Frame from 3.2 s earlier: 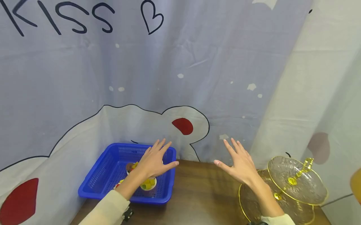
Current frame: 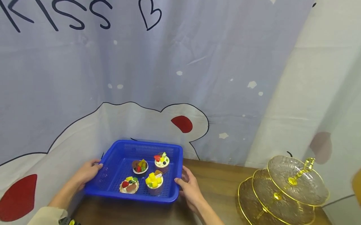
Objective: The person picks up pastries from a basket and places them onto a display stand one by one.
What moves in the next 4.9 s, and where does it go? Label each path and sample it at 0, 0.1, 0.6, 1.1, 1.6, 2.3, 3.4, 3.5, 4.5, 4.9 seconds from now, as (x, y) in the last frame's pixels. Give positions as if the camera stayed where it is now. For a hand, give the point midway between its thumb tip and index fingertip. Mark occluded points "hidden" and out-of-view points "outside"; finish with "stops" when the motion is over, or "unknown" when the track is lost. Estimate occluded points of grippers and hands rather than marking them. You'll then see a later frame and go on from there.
blue plastic basket: (135, 171) (140, 172) (169, 175) stops
white cream fruit tart: (129, 186) (134, 185) (160, 189) stops
chocolate fruit cupcake: (140, 166) (144, 167) (169, 170) stops
yellow mango cupcake: (154, 181) (159, 182) (185, 186) (184, 186) (184, 186) (186, 184) stops
right hand: (177, 172) (182, 172) (206, 177) (208, 178) (207, 178) (183, 166) (153, 179) (153, 180) (155, 186) (156, 187)

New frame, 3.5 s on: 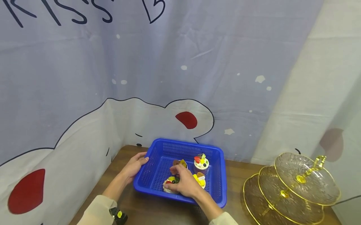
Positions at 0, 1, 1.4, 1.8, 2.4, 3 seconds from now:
right hand: (166, 176) (167, 182) stops

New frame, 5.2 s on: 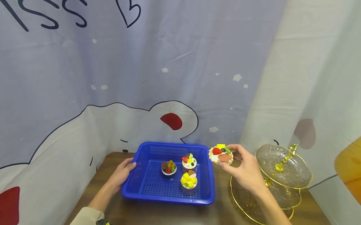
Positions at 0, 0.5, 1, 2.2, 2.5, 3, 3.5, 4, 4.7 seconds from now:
white cream fruit tart: (221, 155) (243, 153) (262, 156) (274, 160) stops
right hand: (219, 155) (242, 152) (260, 155) (275, 163) (273, 163) (283, 162) (223, 158) (181, 155) (161, 156)

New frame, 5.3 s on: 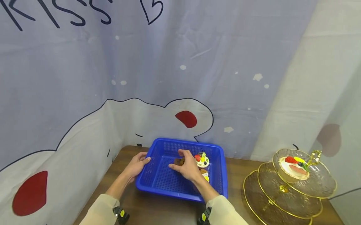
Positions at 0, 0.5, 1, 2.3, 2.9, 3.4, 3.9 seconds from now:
chocolate fruit cupcake: (179, 163) (179, 163) (179, 163) (177, 170) (176, 167) (183, 164) (201, 160)
right hand: (172, 157) (169, 160) (174, 160) (174, 170) (173, 168) (181, 165) (198, 159)

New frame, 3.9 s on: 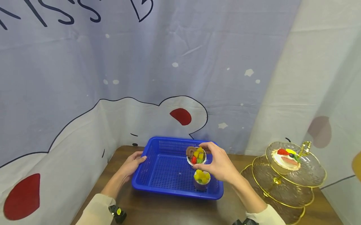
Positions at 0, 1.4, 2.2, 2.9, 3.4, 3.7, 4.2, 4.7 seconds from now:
chocolate fruit cupcake: (196, 156) (263, 161) (329, 170) (326, 167) (316, 166) stops
right hand: (194, 156) (259, 162) (326, 165) (324, 165) (312, 164) (314, 164) (315, 162) (316, 149)

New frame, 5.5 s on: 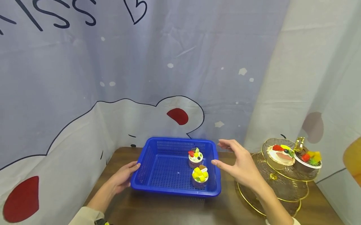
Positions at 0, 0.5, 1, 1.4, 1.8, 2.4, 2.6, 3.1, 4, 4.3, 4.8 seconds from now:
yellow mango cupcake: (200, 176) (200, 176) (200, 176) (200, 176) (200, 176) (193, 178) (193, 178) (190, 178) (190, 174) (190, 174) (206, 165)
right hand: (213, 151) (197, 157) (192, 160) (191, 165) (190, 169) (188, 178) (187, 178) (184, 176) (187, 176) (187, 174) (201, 165)

